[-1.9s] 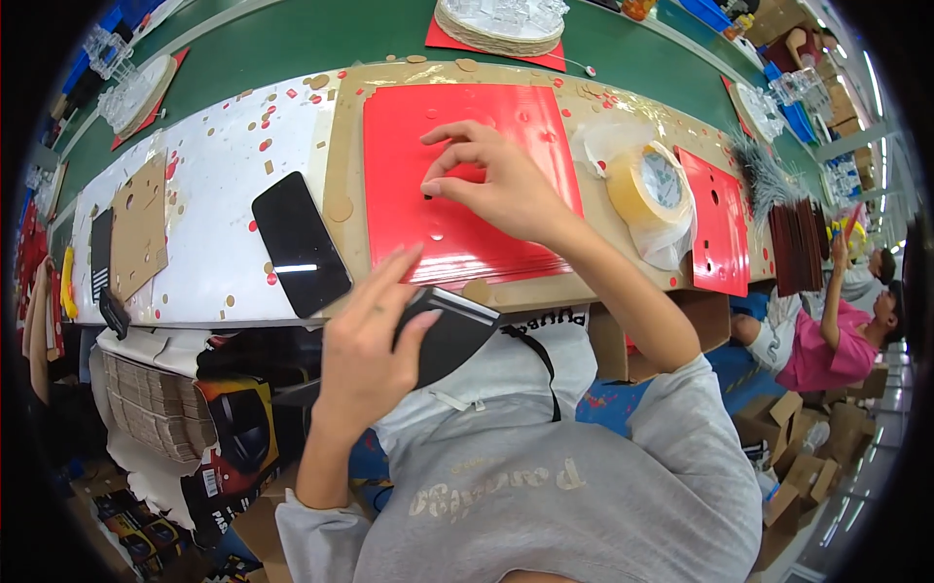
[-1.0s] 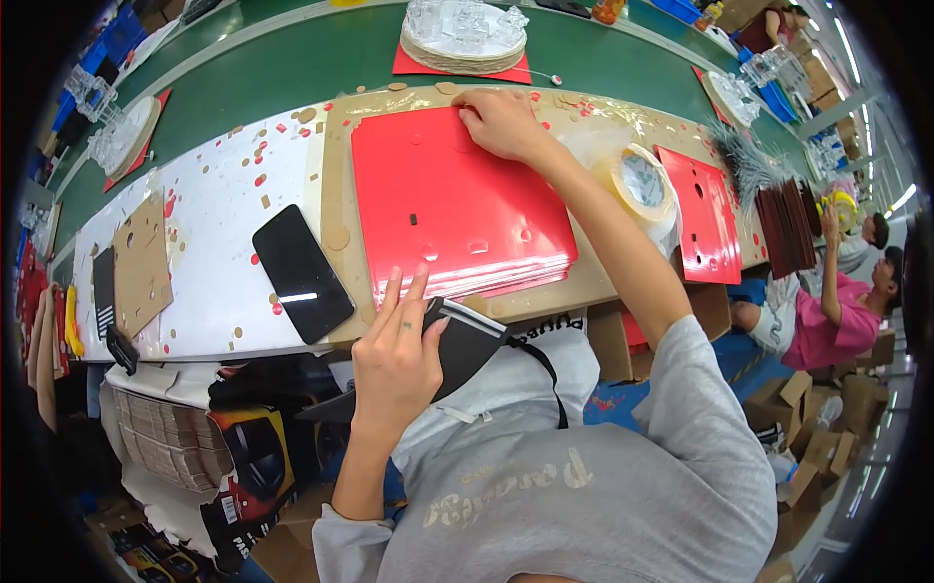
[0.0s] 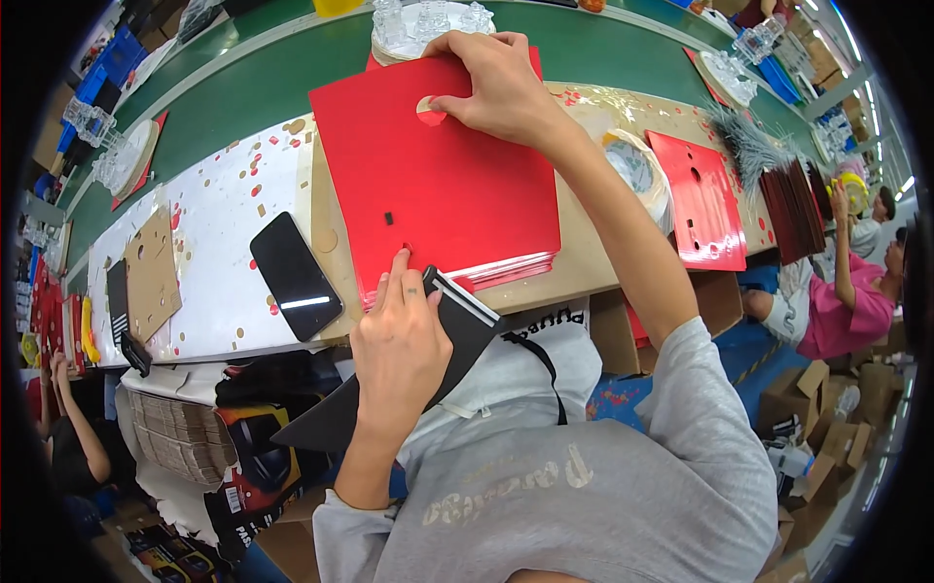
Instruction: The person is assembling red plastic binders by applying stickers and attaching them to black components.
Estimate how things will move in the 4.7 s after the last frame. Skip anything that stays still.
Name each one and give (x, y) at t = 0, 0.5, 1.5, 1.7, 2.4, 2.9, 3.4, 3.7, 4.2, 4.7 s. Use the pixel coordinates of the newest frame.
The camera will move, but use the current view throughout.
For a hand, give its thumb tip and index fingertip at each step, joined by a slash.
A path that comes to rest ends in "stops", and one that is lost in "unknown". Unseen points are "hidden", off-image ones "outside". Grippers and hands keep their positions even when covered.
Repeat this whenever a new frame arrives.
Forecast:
black foam sticker sheet: (445, 338) (456, 336) (446, 358) (419, 365) (392, 365) (450, 330) (435, 306) (432, 309) (436, 325) (467, 385)
red glossy punched sheet: (441, 168) (443, 168) (615, 144) (727, 123) (682, 200) (699, 197) stops
small black foam sticker: (388, 219) (390, 219) (621, 250) (720, 224) (668, 220) (710, 210) hidden hidden hidden hidden
left hand: (430, 300)/(413, 282) (431, 309)/(415, 279) (404, 323)/(384, 279) (385, 329)/(362, 314) (348, 329)/(327, 316) (379, 288)/(376, 273) (389, 311)/(349, 284) (380, 320)/(344, 313) (389, 312)/(376, 294) (420, 351)/(418, 328)
right hand: (430, 101)/(429, 57) (433, 65)/(439, 55) (448, 27)/(496, 29) outside/(706, 15) (666, 131)/(672, 143) (521, 290)/(489, 261) (507, 294)/(497, 268) (503, 297)/(498, 277) (495, 275)/(479, 241) (452, 341)/(425, 313)

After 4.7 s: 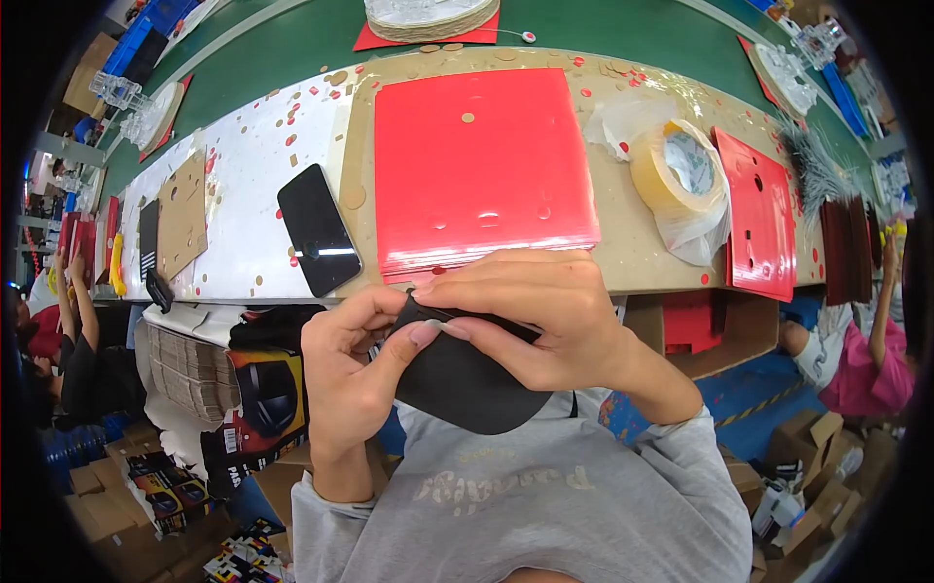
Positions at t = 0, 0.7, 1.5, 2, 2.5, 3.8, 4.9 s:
black foam sticker sheet: (467, 376) (452, 369) (446, 386) (457, 342) (455, 331) (472, 334) (468, 346)
left hand: (426, 330)/(427, 305) (433, 339)/(414, 317) (426, 368)/(412, 350) (438, 290)/(428, 288) (437, 283)/(429, 279) (448, 284)/(443, 252) (432, 284)/(431, 273)
right hand: (460, 325)/(433, 293) (458, 318)/(438, 302) (456, 333)/(436, 321) (453, 181)/(441, 174) (469, 195)/(438, 182) (491, 89)/(489, 68) (476, 74)/(473, 37)

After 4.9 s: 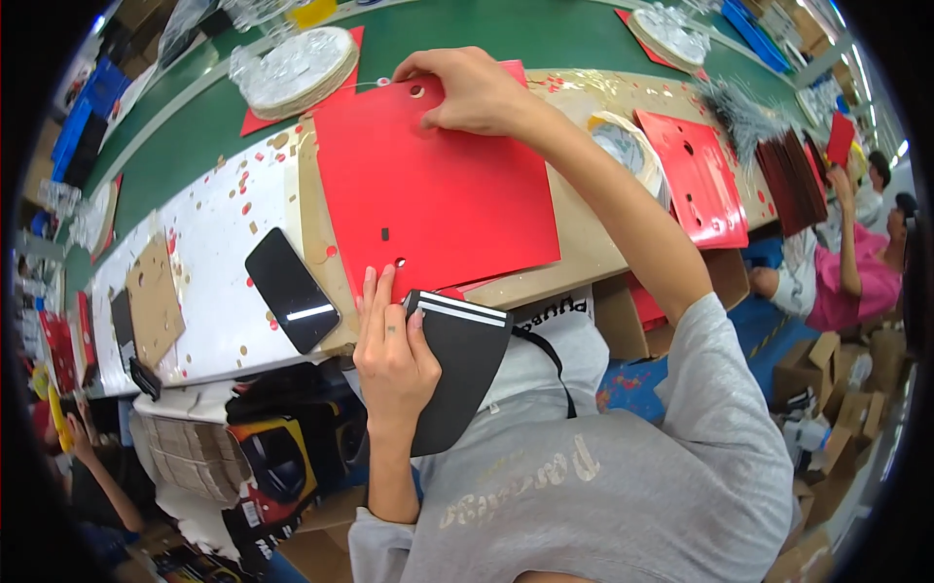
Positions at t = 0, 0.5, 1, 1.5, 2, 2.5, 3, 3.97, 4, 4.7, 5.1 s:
black foam sticker sheet: (457, 364) (421, 401) (418, 389) (442, 356) (451, 366) (453, 362) (453, 359) (460, 352) (461, 351) (463, 351) (432, 364)
red glossy punched sheet: (435, 182) (692, 123) (689, 176) stops
red glossy punched sheet: hidden (425, 195) (425, 195) (425, 195) (425, 195) (425, 195) (425, 195) (429, 193) (429, 192) (429, 177) (579, 43)
small black foam sticker: (385, 233) (692, 185) (681, 201) (702, 196) hidden hidden hidden hidden hidden hidden hidden
small black foam sticker: hidden hidden hidden hidden hidden (388, 234) (385, 239) (380, 236) (380, 236) (381, 234) (576, 82)
left hand: (409, 315)/(407, 306) (366, 358)/(370, 358) (351, 352)/(361, 356) (377, 302)/(388, 311) (392, 308)/(399, 317) (407, 316)/(407, 317) (411, 304)/(410, 306) (419, 304)/(416, 304) (418, 304)/(414, 304) (417, 308)/(417, 311) (377, 316)/(380, 316)
right hand: (410, 113)/(402, 79) outside (659, 98)/(669, 115) (470, 324)/(444, 306) (444, 330)/(435, 312) (394, 228)/(396, 224) (384, 235)/(387, 231) (411, 125)/(409, 89) (409, 127)/(407, 87) (409, 80)/(411, 52) unknown

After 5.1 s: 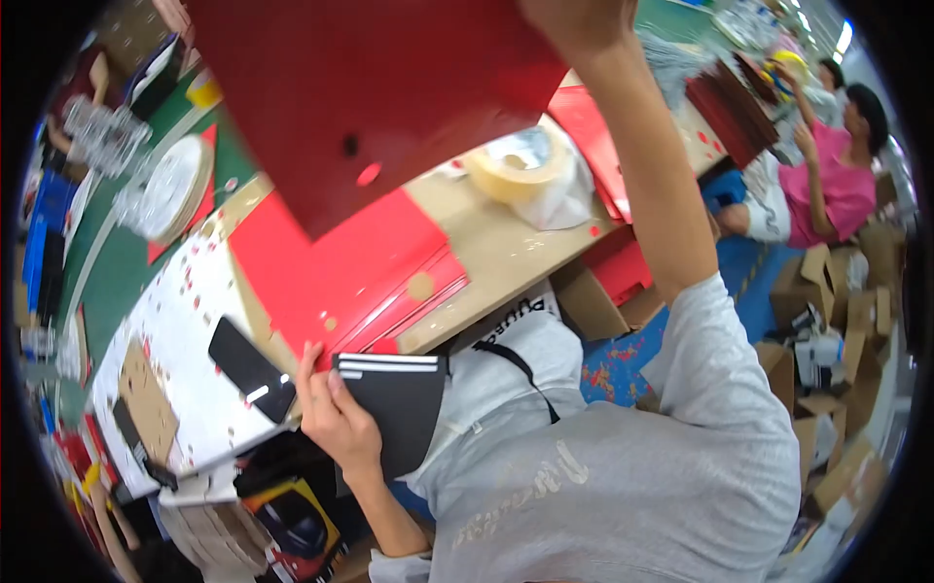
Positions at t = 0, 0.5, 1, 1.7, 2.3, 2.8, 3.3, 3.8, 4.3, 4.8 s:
black foam sticker sheet: (394, 408) (388, 403) (391, 393) (390, 420) (404, 420) (394, 420) (400, 400) (404, 402) (406, 402) (413, 399)
red glossy punched sheet: (372, 80) (624, 152) stops
red glossy punched sheet: (333, 270) (333, 270) (333, 270) (333, 270) (333, 270) (333, 270) (333, 270) (333, 270) (339, 234) (327, 234)
small black foam sticker: (350, 146) (620, 177) (625, 177) hidden hidden hidden hidden hidden hidden hidden
left hand: (330, 376)/(335, 374) (321, 375)/(327, 371) (319, 366)/(328, 373) (330, 363)/(335, 382) (345, 366)/(349, 383) (331, 373)/(334, 387) (354, 359)/(356, 365) (358, 363)/(354, 361) (365, 361)/(363, 365) (367, 353)/(362, 357)

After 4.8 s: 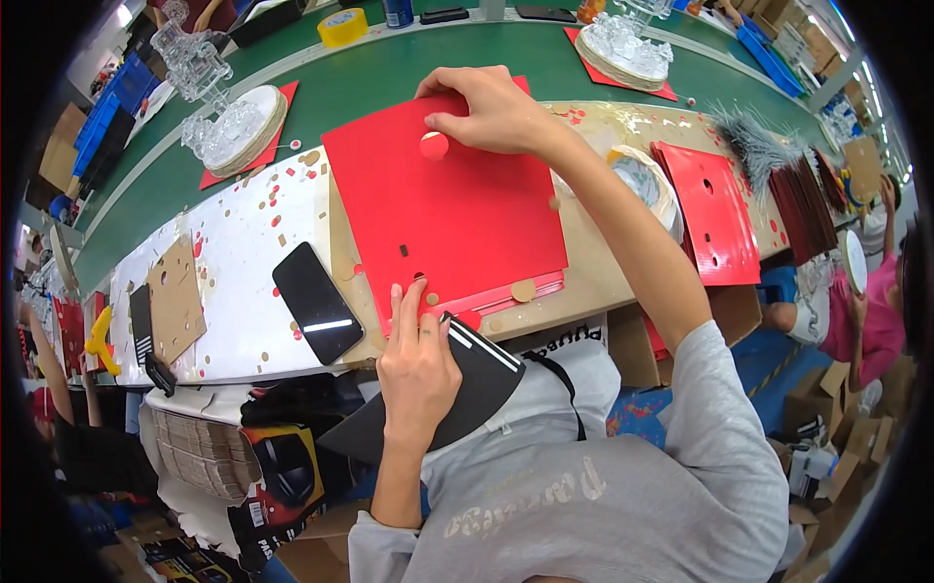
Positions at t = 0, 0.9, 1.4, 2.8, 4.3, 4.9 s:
black foam sticker sheet: (470, 379) (474, 377) (448, 383) (481, 397) (469, 379) (468, 377)
red glossy punched sheet: (445, 201) (464, 197) (720, 157) (716, 213) stops
small black foam sticker: (403, 251) (408, 254) (724, 148) hidden hidden hidden
left hand: (440, 324)/(434, 326) (437, 326)/(435, 325) (381, 341)/(382, 356) (436, 322)/(435, 333) (440, 331)/(428, 324) (439, 331)/(425, 317)
right hand: (429, 122)/(429, 96) (432, 110)/(425, 93) (769, 38)/(760, 35) (503, 366)/(489, 348) (406, 259)/(410, 254) (409, 241)/(397, 211)

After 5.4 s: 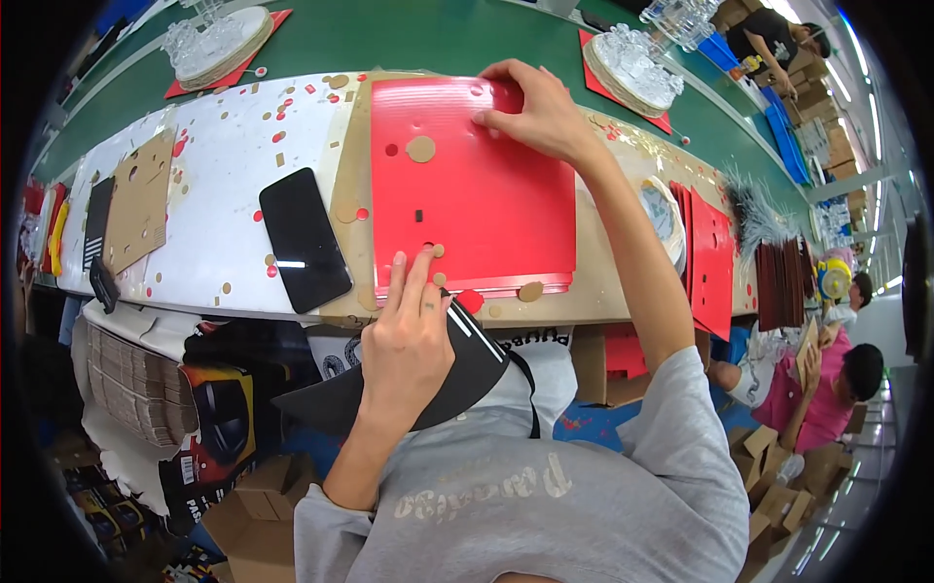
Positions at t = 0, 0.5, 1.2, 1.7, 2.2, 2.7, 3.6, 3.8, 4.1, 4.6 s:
black foam sticker sheet: (458, 367) (462, 361) (454, 363) (448, 368) (429, 375) (427, 366) (429, 461) (409, 481) (400, 496) (418, 486)
red glossy punched sheet: (470, 182) (476, 177) (489, 174) (503, 178) (737, 178) (675, 258) (721, 272) stops
small black foam sticker: (419, 216) (420, 217) (435, 218) (439, 224) (775, 197) (679, 273) hidden hidden hidden hidden
left hand: (441, 302)/(432, 282) (437, 305)/(431, 303) (429, 303)/(424, 300) (419, 305)/(417, 302) (378, 327)/(380, 304) (371, 305)/(372, 319) (404, 378)/(389, 399) (402, 404)/(385, 423) (402, 429)/(390, 438) (392, 413)/(384, 426)
right hand: (476, 111)/(490, 78) (494, 89)/(501, 66) (510, 73)/(511, 55) (508, 77)/(506, 62) (871, 174)/(864, 168) (714, 197)/(709, 201) (466, 428)/(446, 418) (443, 447)/(431, 438) (432, 468)/(426, 460) (469, 439)/(475, 429)

